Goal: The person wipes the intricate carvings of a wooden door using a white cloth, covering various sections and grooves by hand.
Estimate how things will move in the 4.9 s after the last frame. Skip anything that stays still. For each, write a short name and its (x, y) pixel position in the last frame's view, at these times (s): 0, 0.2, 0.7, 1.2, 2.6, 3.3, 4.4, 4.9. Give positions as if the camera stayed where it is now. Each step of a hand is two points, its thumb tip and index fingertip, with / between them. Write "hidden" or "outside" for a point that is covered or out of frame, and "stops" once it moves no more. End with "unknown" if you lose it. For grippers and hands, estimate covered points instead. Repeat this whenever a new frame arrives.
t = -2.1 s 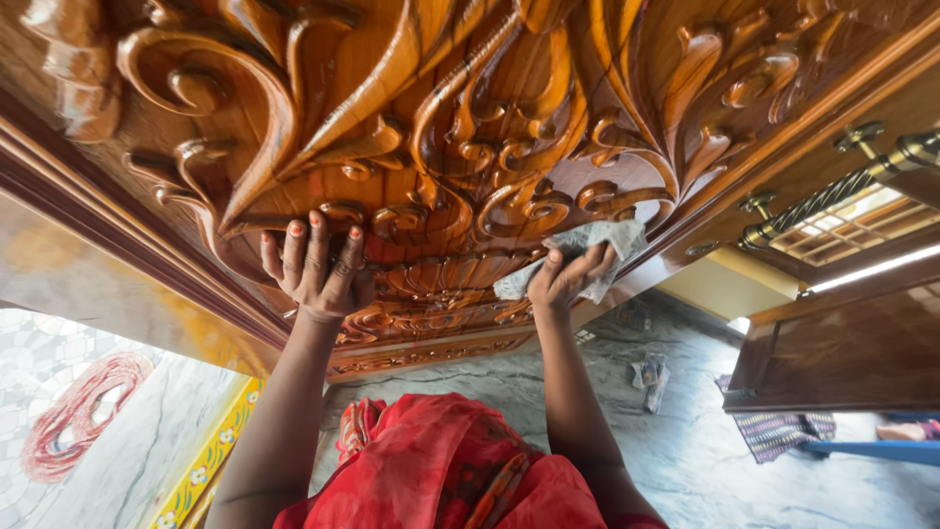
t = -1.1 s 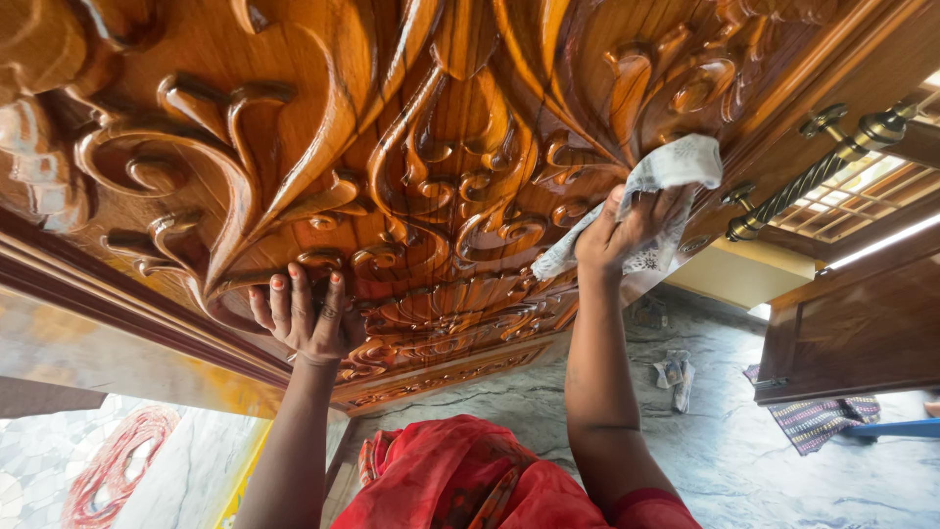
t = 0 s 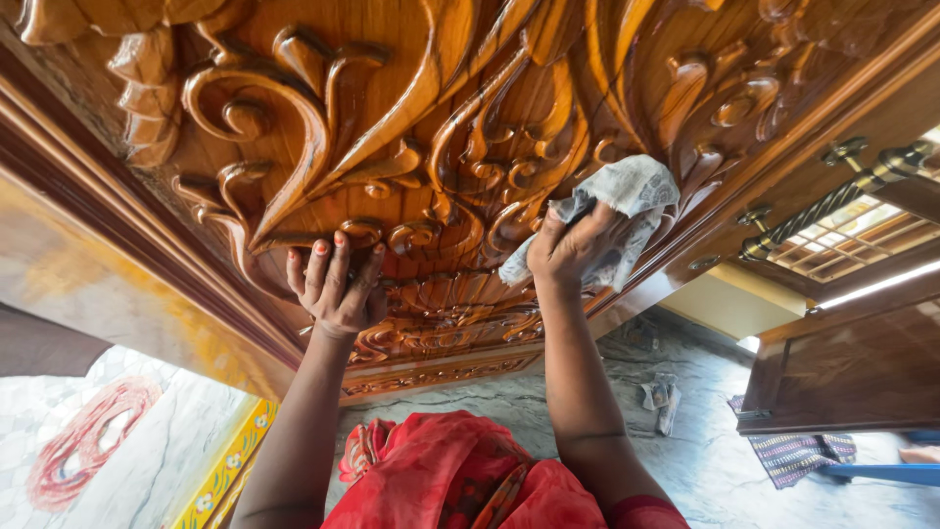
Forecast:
white patterned cloth: (611, 213) (585, 231) (541, 232) (520, 211) (519, 196) (493, 227) (509, 248) (449, 279)
right hand: (558, 209)/(609, 176) (526, 233)/(582, 192) (466, 245)/(523, 196) (434, 226)/(456, 173) (430, 206)/(485, 156) (411, 253)/(440, 193) (439, 262)/(468, 224) (383, 304)/(407, 258)

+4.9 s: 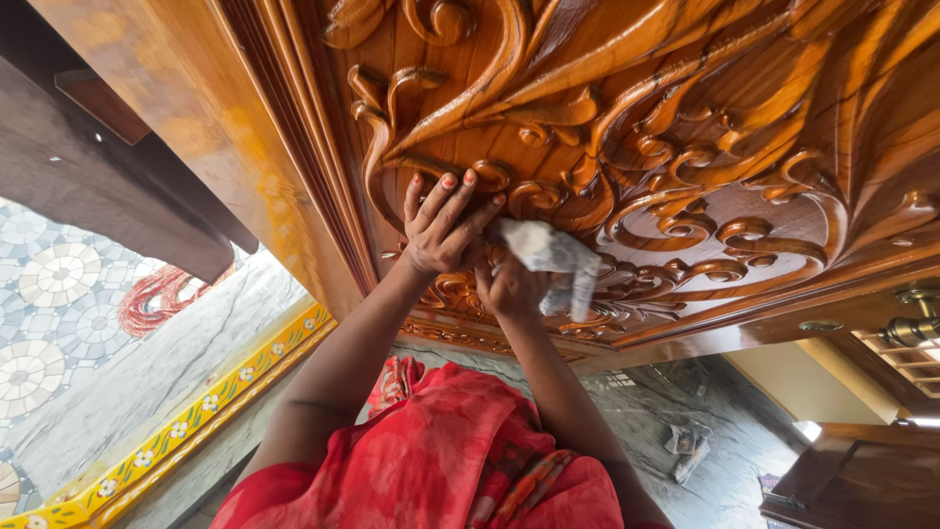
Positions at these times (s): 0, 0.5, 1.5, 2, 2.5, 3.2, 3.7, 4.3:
white patterned cloth: (552, 259) (570, 255) (579, 277) (587, 279) (630, 263) (667, 275) (663, 263) (636, 246)
left hand: (481, 228)/(496, 196) (482, 258)/(466, 209) (489, 240)/(473, 198) (486, 236)/(474, 196) (491, 237)/(474, 200) (482, 235)/(476, 204) (485, 232)/(480, 205) (483, 231)/(491, 204)
right hand: (481, 257)/(518, 222) (503, 243)/(545, 217) (520, 263)/(566, 240) (532, 266)/(570, 243) (561, 250)/(610, 223) (611, 255)/(673, 233) (592, 245)/(661, 212) (559, 232)/(630, 197)

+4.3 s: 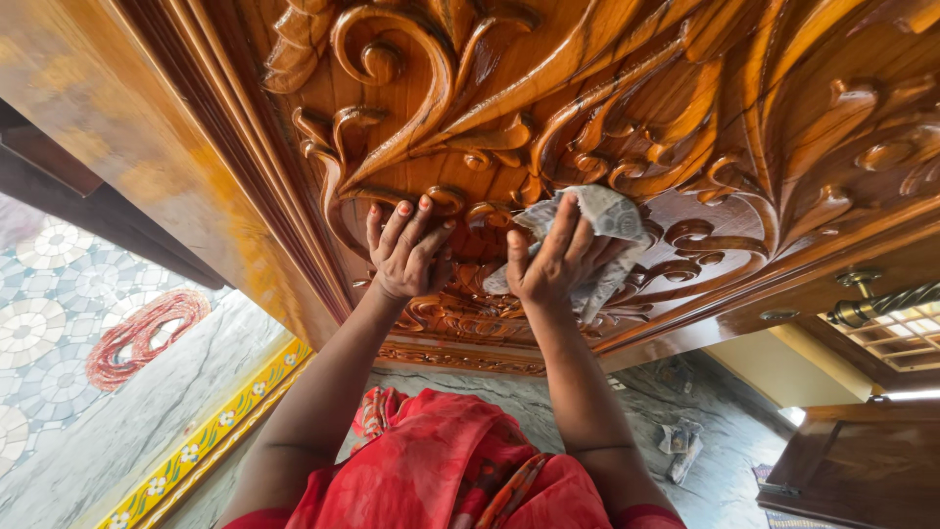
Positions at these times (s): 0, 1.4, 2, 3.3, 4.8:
white patterned cloth: (587, 241) (644, 150) (550, 211) (491, 222) (477, 298)
left hand: (442, 244)/(446, 218) (441, 246)/(449, 215) (439, 248)/(432, 222) (439, 289)/(417, 259) (412, 262)/(375, 212)
right hand: (514, 237)/(576, 196) (534, 153)/(638, 69) (462, 211)/(519, 159) (430, 246)/(435, 203) (434, 297)/(438, 272)

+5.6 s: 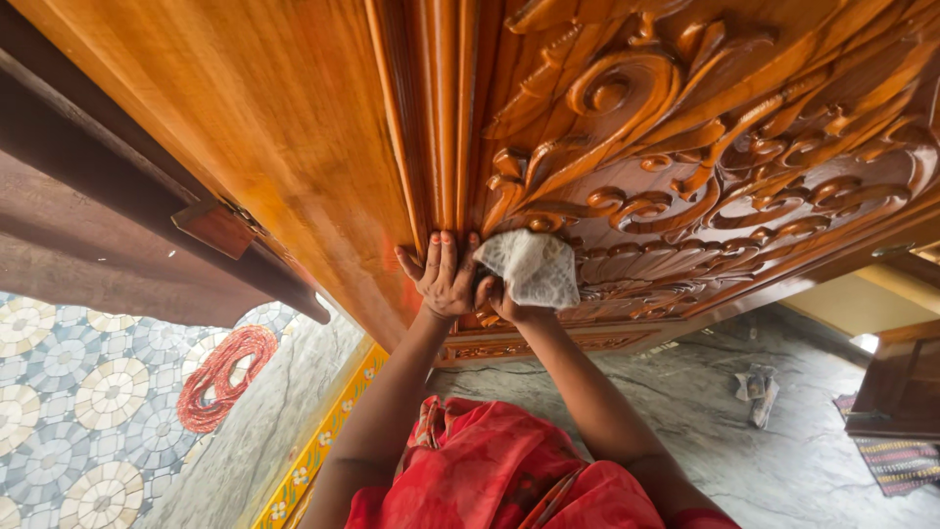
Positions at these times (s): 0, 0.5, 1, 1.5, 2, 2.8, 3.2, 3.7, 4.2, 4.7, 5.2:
white patterned cloth: (532, 267) (536, 280) (590, 276) (597, 282) (638, 273) (678, 273) (738, 259) (696, 273) (719, 275) (610, 291) (660, 280)
left hand: (492, 276)/(472, 235) (505, 303)/(468, 263) (518, 278)/(520, 252) (513, 277)/(520, 253) (513, 277)/(516, 254) (502, 273)/(511, 251) (501, 275)/(512, 252) (500, 275)/(511, 252) (505, 277)/(518, 254) (508, 288)/(510, 255) (505, 288)/(505, 255)
right hand: (495, 274)/(503, 245) (511, 280)/(530, 256) (531, 272)/(580, 254) (551, 276)/(585, 264) (602, 268)/(643, 256) (678, 263)/(715, 249) (755, 243)/(792, 231) (715, 258)/(736, 255) (703, 257)/(754, 251) (547, 283)/(580, 264) (654, 263)/(670, 255)

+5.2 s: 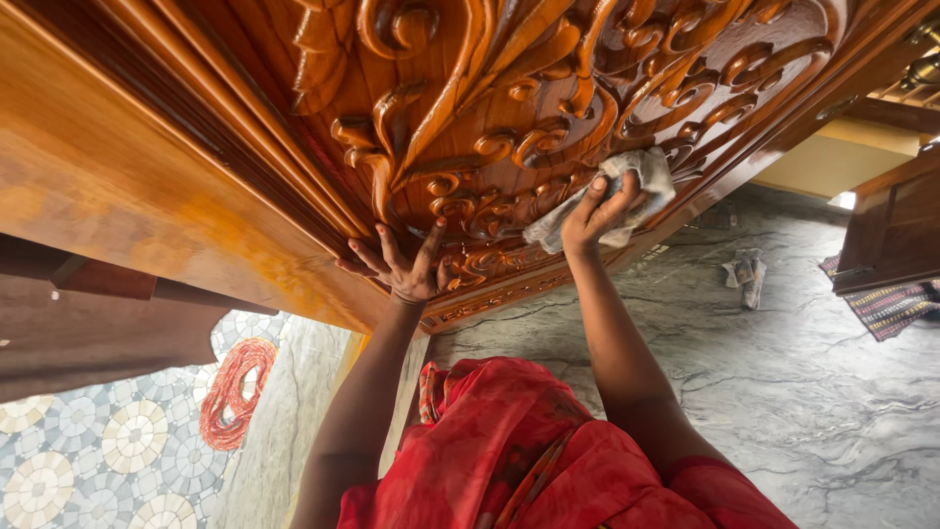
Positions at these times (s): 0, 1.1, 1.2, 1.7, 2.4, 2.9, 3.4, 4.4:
white patterned cloth: (614, 200) (552, 133) (523, 134) (598, 98) (432, 136) (371, 92) (388, 157) (546, 125)
left hand: (447, 254)/(437, 219) (447, 245)/(435, 217) (445, 243)/(433, 216) (448, 229)/(436, 203) (446, 230)/(427, 208) (444, 240)/(431, 216) (458, 229)/(433, 203) (451, 235)/(444, 209)
right hand: (603, 184)/(619, 170) (488, 141)/(533, 83) (470, 151)/(506, 89) (532, 85)/(598, 31) (360, 162)/(395, 93) (261, 129)/(242, 62) (331, 175)/(334, 99) (482, 97)/(560, 37)

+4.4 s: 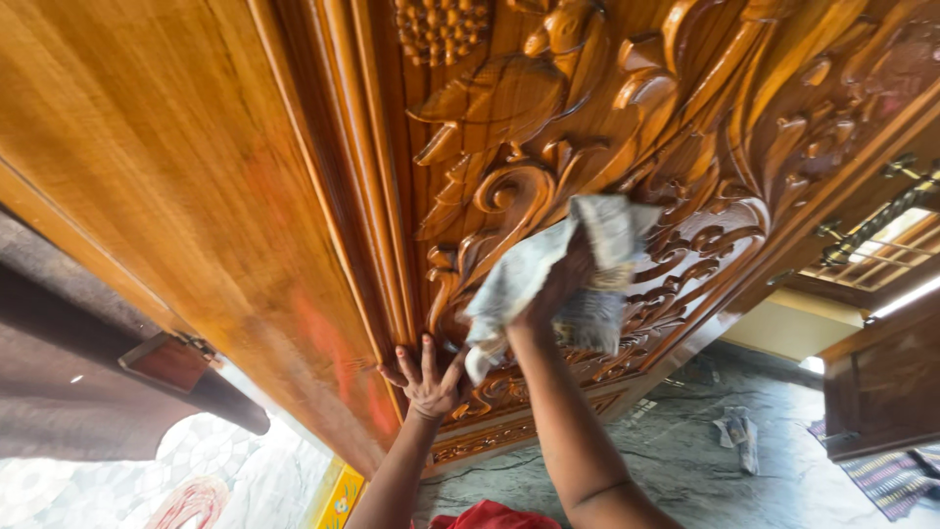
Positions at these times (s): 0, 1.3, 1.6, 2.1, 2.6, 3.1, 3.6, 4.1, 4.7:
white patterned cloth: (566, 276) (654, 252) (679, 250) (679, 278) (726, 231) (656, 261) (672, 276) (599, 268) (476, 284)
left hand: (470, 366)/(466, 342) (468, 364)/(460, 341) (464, 362)/(460, 340) (465, 365)/(461, 342) (462, 367)/(462, 345) (461, 362)/(461, 341) (462, 357)/(463, 336) (469, 359)/(463, 336) (503, 410)/(477, 387)
right hand: (518, 254)/(573, 220) (663, 228)/(689, 202) (724, 209)/(728, 200) (708, 218)/(739, 210) (779, 190)/(820, 181) (641, 233)/(702, 210) (652, 245)/(707, 224) (562, 214)/(638, 196) (409, 272)/(469, 212)

